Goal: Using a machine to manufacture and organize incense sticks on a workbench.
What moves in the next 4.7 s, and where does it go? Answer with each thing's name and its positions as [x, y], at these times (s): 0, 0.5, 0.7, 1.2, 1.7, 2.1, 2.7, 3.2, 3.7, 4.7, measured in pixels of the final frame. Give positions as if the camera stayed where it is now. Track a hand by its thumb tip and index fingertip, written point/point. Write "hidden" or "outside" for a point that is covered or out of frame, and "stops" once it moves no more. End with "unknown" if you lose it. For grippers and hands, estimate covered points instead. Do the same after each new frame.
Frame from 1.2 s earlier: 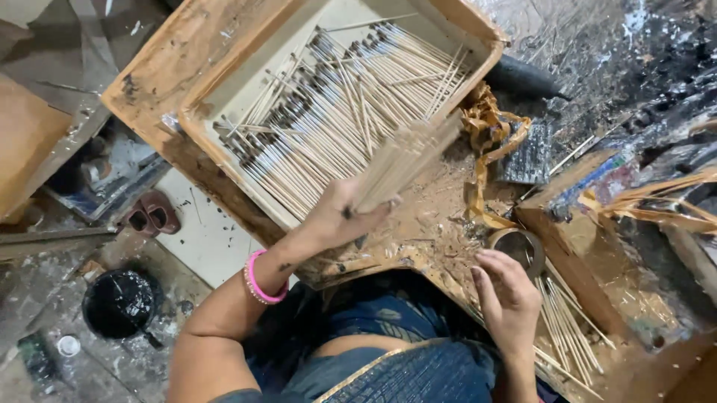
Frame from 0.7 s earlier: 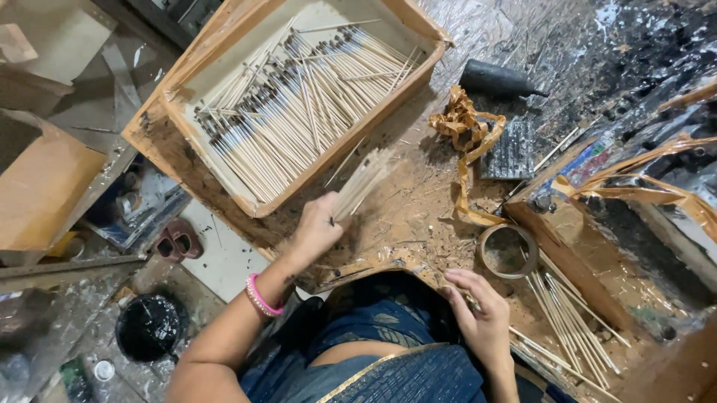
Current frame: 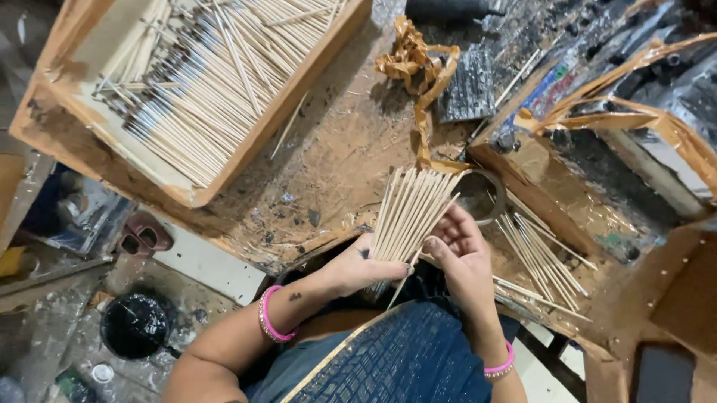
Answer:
bundle of wooden sticks: [404, 222] [394, 194] [219, 52] [342, 122] [367, 107] outside outside [469, 32] [345, 135] [345, 135]
roll of brown packing tape: [478, 197] [478, 197] [478, 197] [465, 184] [475, 215] [459, 226] [460, 223] [556, 295] outside outside
black squeeze bottle with nozzle: [446, 7] [446, 7] [446, 7] [446, 7] [446, 7] outside outside outside stops
left hand: [403, 270]/[411, 259] [367, 230]/[373, 217] [237, 105]/[232, 100] [333, 166]/[334, 157] [358, 137]/[357, 112] [457, 3]/outside [502, 16]/outside [447, 81]/[446, 45] unknown
right hand: [432, 239]/[440, 204] [415, 259]/[417, 211] [401, 256]/[406, 213] [432, 207]/[446, 182] [462, 248]/[467, 225] [438, 255]/[446, 232] [434, 251]/[440, 229] [559, 323]/[577, 294] outside outside

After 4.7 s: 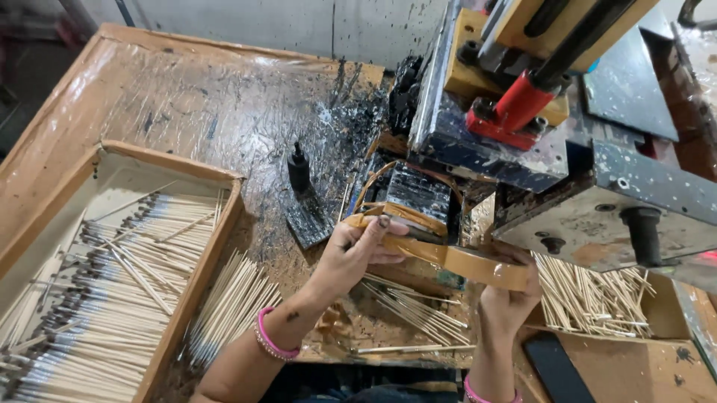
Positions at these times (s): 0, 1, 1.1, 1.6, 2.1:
roll of brown packing tape: [488, 266] hidden hidden hidden [444, 222]
left hand: [380, 219]/[402, 227] [365, 138]/[398, 144] [377, 143]/[412, 140] [366, 124]/[397, 113] [311, 347]/[308, 326]
right hand: [495, 260]/[496, 253] [477, 199]/[479, 189] [484, 195]/[484, 183] [493, 209]/[501, 200] [451, 219]/[451, 217]

